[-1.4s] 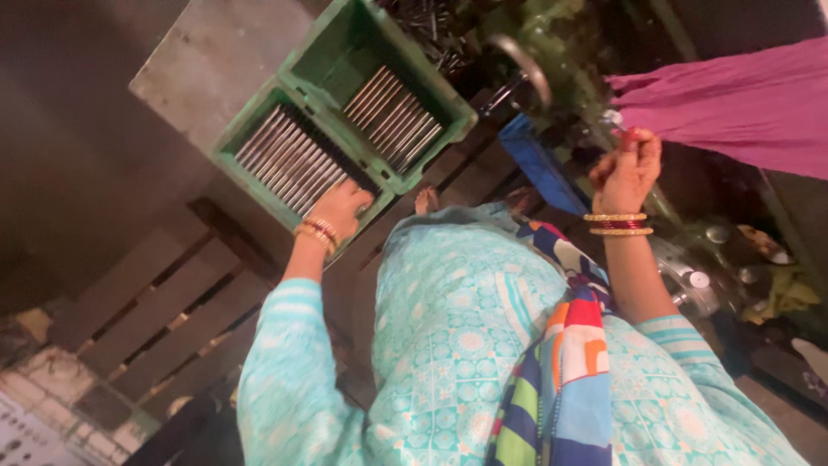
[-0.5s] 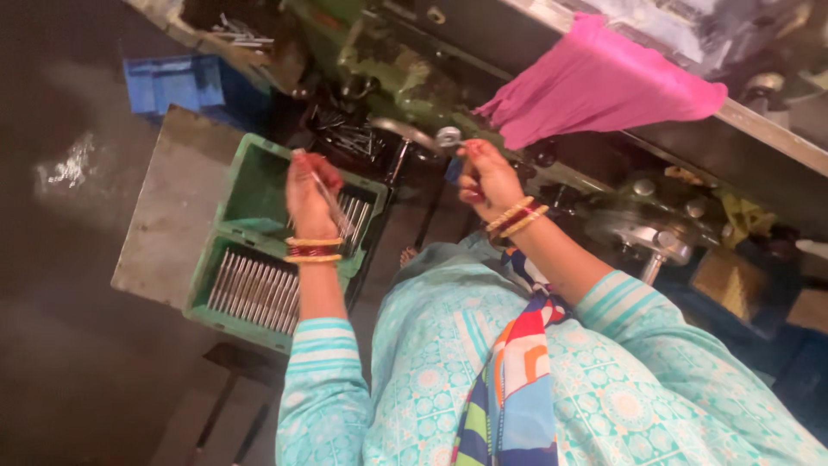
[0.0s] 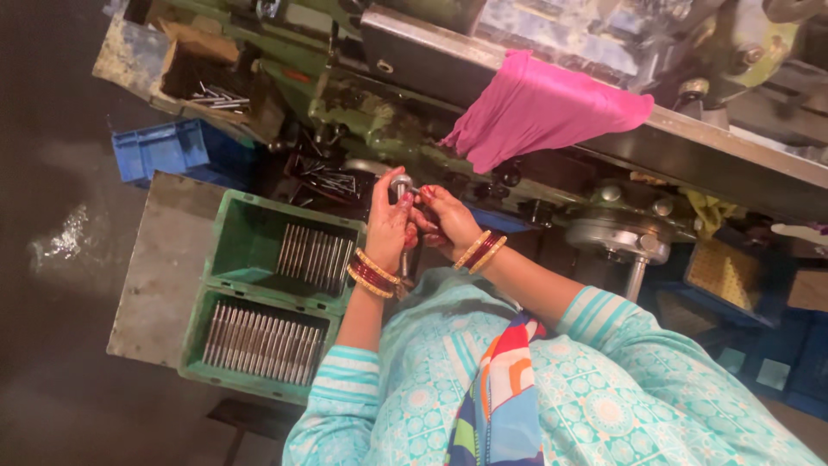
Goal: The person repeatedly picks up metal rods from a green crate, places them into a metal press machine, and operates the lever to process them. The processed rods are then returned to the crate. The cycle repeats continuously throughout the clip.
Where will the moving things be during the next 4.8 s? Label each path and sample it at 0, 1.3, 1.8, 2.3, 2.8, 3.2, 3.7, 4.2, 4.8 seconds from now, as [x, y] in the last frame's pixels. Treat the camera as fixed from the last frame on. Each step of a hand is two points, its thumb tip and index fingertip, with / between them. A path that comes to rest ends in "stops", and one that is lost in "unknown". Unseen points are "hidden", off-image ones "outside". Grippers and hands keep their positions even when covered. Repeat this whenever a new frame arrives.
steel rod: [404, 233] [415, 233] [337, 277] [344, 258] [369, 267] [412, 238] [482, 189] [491, 172] [461, 191]
round metal clamp with pin: [401, 186] [417, 228] [338, 275] [345, 256] [370, 266] [413, 237] [482, 188] [492, 171] [462, 190]
small metal key tool: hidden hidden [618, 173] [621, 192] [644, 212] [709, 195] [812, 122] outside outside
left hand: [408, 194]/[399, 170] [432, 213]/[410, 223] [353, 260]/[342, 283] [366, 239]/[349, 262] [391, 251]/[371, 268] [435, 225]/[411, 237] [508, 177]/[483, 186] [518, 157]/[497, 165] [494, 177]/[465, 183]
right hand: [426, 190]/[421, 200] [495, 183]/[484, 193] [597, 161]/[605, 167] [605, 176]/[609, 182] [628, 192]/[635, 198] [687, 173]/[696, 179] [787, 101]/[807, 108] [827, 101]/outside [825, 142]/outside

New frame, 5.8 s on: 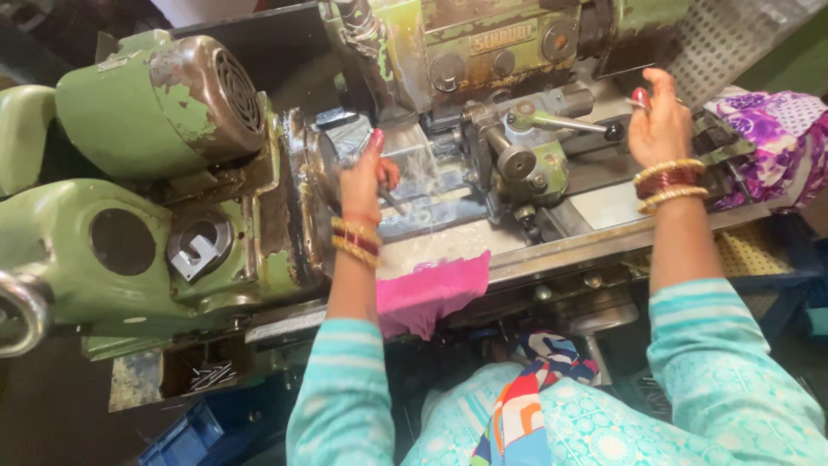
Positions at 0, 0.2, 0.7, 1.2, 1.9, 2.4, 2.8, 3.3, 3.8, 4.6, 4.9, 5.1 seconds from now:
steel rod: [386, 197] [404, 185] [427, 176] [418, 167] [417, 165] stops
steel rod: hidden [416, 151] [416, 151] [416, 151] [416, 151] [416, 151] [416, 151] [416, 149] [409, 151] [412, 168] [416, 175] [414, 175]
round metal clamp with pin: hidden hidden [397, 166] [388, 159] [385, 159] [385, 158] [385, 158] [386, 158] [391, 150] [382, 163] stops
lever with black knob: [569, 124] [569, 124] [555, 128] [554, 124] [547, 122] [548, 121] [547, 122] [547, 123] [545, 122] [555, 130] stops
small metal key tool: [634, 102] [611, 105] [590, 144] [589, 144] [588, 143] [587, 141] [587, 141] [587, 141] [590, 139] hidden hidden hidden
left hand: [375, 144]/[381, 166] [379, 143]/[386, 142] [405, 157]/[413, 158] [398, 152]/[400, 154] [396, 150]/[398, 151] [394, 149]/[398, 151] [395, 149]/[398, 152] [395, 149]/[399, 150] [401, 144]/[404, 147] [389, 149]/[393, 155] [393, 149]/[395, 154] [383, 148]/[390, 151]
right hand: [641, 98]/[646, 77] [622, 109]/[618, 80] [600, 138]/[594, 115] [594, 134]/[594, 117] [595, 140]/[587, 119] [593, 137]/[587, 120] [592, 135]/[587, 122] [592, 132]/[586, 124] [592, 133]/[585, 133] [599, 147]/[604, 140] [599, 141]/[600, 134] [602, 141]/[603, 133]

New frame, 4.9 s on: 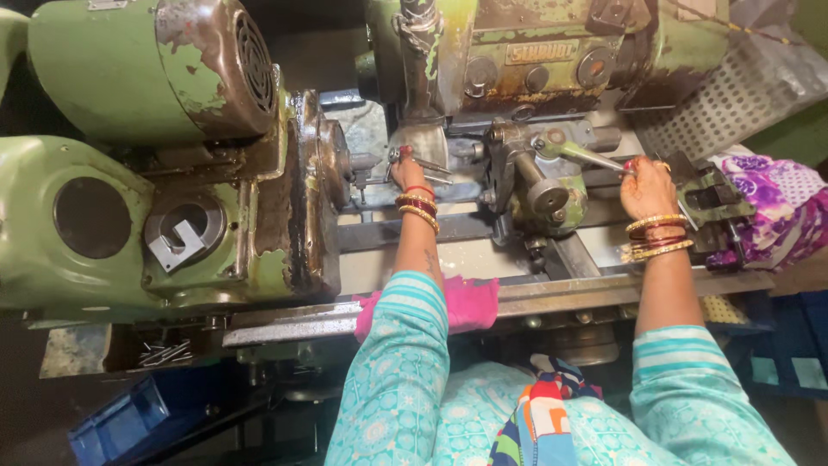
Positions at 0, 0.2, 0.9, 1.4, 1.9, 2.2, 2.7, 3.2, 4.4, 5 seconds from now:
steel rod: [424, 163] [423, 164] [419, 163] [409, 161] [417, 154] [411, 145] [411, 145] hidden hidden hidden
steel rod: [430, 177] [428, 177] [425, 174] [414, 174] [424, 194] [377, 244] [230, 402] outside [300, 424] [324, 405]
round metal clamp with pin: hidden hidden hidden hidden hidden hidden [225, 394] [244, 465] [260, 401] [288, 383]
U-shaped metal gauge: [176, 245] [176, 245] [176, 245] [176, 245] [176, 245] [176, 245] [176, 245] [158, 236] [303, 435] [320, 425]
left hand: [407, 143]/[409, 149] [397, 140]/[404, 145] [389, 148]/[398, 149] [392, 148]/[391, 149] [410, 153]/[416, 158] [465, 179]/[451, 174] [247, 397]/[234, 407] outside [261, 412]/[278, 401] [284, 392]/[304, 389]
right hand: [629, 178]/[630, 170] [633, 178]/[635, 170] [631, 176]/[630, 171] [621, 196]/[628, 184] outside [760, 322]/[753, 309] [585, 283]/[594, 274] [198, 241]/[166, 225] [347, 413]/[326, 414] [352, 400]/[330, 405]

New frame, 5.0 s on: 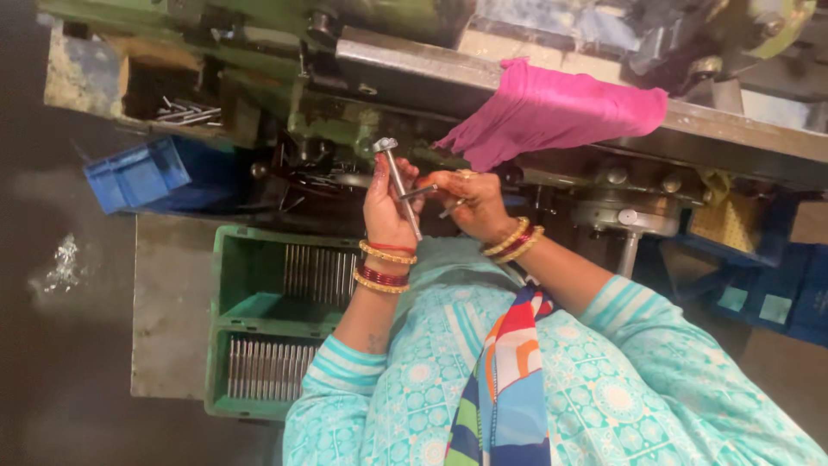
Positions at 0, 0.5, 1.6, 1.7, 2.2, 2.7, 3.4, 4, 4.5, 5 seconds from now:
steel rod: [402, 192] [433, 215] [447, 279] [448, 278] [444, 275] [439, 277] [452, 262] [392, 238] [216, 277] [300, 264]
round metal clamp with pin: [384, 145] [431, 170] [447, 238] [445, 237] [442, 232] [437, 236] [450, 222] [368, 194] [160, 255] [292, 257]
U-shaped metal gauge: [418, 193] [448, 216] [472, 277] [471, 276] [467, 272] [462, 274] [476, 263] [417, 244] hidden hidden
small metal key tool: [450, 208] [569, 207] [607, 214] [602, 218] [600, 216] [601, 219] hidden hidden hidden hidden
left hand: [369, 161]/[391, 165] [421, 181]/[439, 187] [440, 250]/[455, 254] [438, 250]/[455, 256] [435, 243]/[452, 249] [432, 246]/[447, 251] [440, 233]/[459, 241] [364, 209]/[384, 210] [183, 255]/[196, 254] [306, 252]/[302, 264]
right hand: [449, 185]/[431, 177] [570, 202]/[566, 192] [599, 212]/[613, 212] [598, 219]/[611, 216] [594, 220]/[609, 223] [600, 219]/[612, 219] [584, 248]/[585, 221] [430, 245]/[419, 236] [394, 145]/[377, 143] outside

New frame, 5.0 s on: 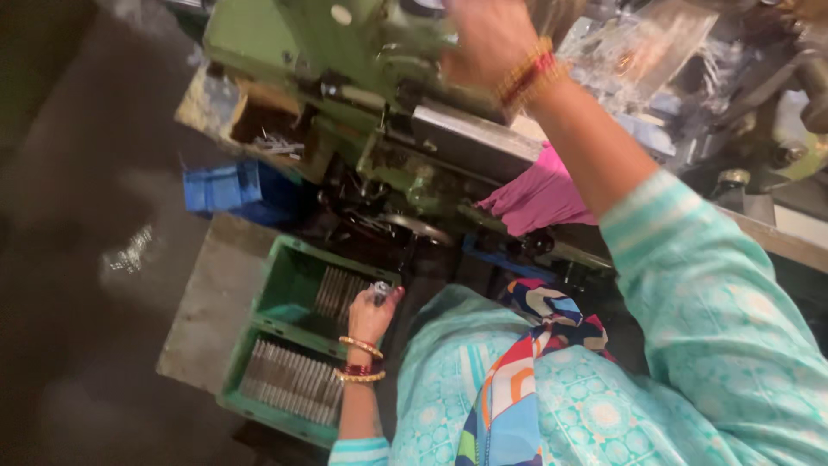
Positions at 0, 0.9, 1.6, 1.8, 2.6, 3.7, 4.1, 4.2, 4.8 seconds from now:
steel rod: [379, 296] [378, 273] [361, 296] [364, 288] [398, 291] [388, 305] stops
steel rod: hidden hidden hidden hidden hidden hidden hidden [261, 336] [210, 364]
round metal clamp with pin: [379, 289] [378, 266] [398, 298] [383, 277] [484, 204] [499, 203] [493, 213] [497, 216] [501, 213]
left hand: [394, 287]/[384, 297] [392, 263]/[373, 250] [398, 296]/[390, 280] [393, 276]/[372, 259] [388, 307]/[384, 301] [269, 347]/[271, 330] [267, 338]/[266, 328] [266, 341]/[262, 328] [200, 363]/[190, 361]
right hand: [452, 79]/[433, 41] [411, 249]/[405, 254] [402, 281]/[403, 294] [404, 267]/[401, 275] [501, 211]/[505, 213] [517, 210]/[520, 213] [511, 215]/[515, 219] [515, 217]/[519, 222] [517, 215]/[521, 219]

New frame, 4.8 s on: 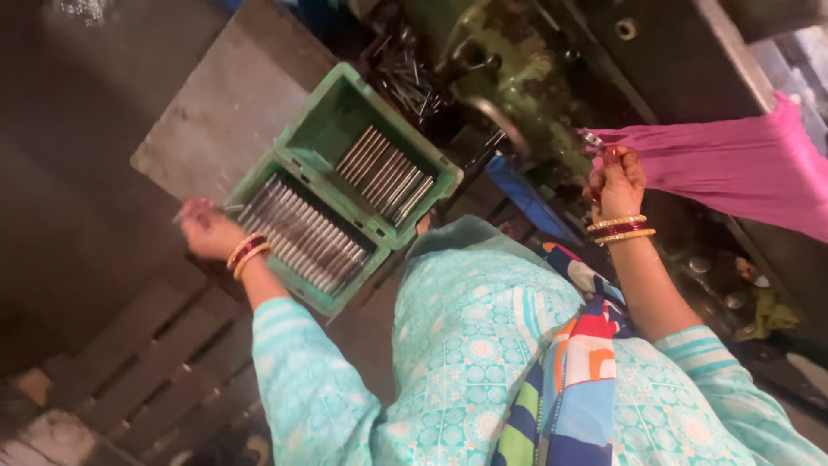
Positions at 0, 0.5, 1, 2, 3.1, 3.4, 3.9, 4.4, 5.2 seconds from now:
steel rod: hidden hidden hidden hidden outside outside [827, 51] [771, 60] [768, 51]
steel rod: [211, 211] [477, 135] [520, 158] [617, 176] outside [766, 73] [768, 60] [751, 52] [751, 37]
round metal clamp with pin: hidden hidden hidden hidden outside outside [787, 8] hidden hidden
round metal clamp with pin: [591, 140] [602, 121] [578, 137] [609, 168] outside [789, 18] [768, 13] [746, 12] outside
left hand: [201, 206]/[188, 200] [462, 153]/[470, 129] [533, 135]/[531, 124] [635, 177]/[635, 152] outside [811, 20]/[800, 30] [784, 21]/[773, 28] [763, 7]/[761, 18] outside/[754, 6]
right hand: [610, 147]/[610, 153] [623, 132]/[616, 138] [591, 152]/[584, 160] [607, 164]/[592, 174] outside outside outside outside outside

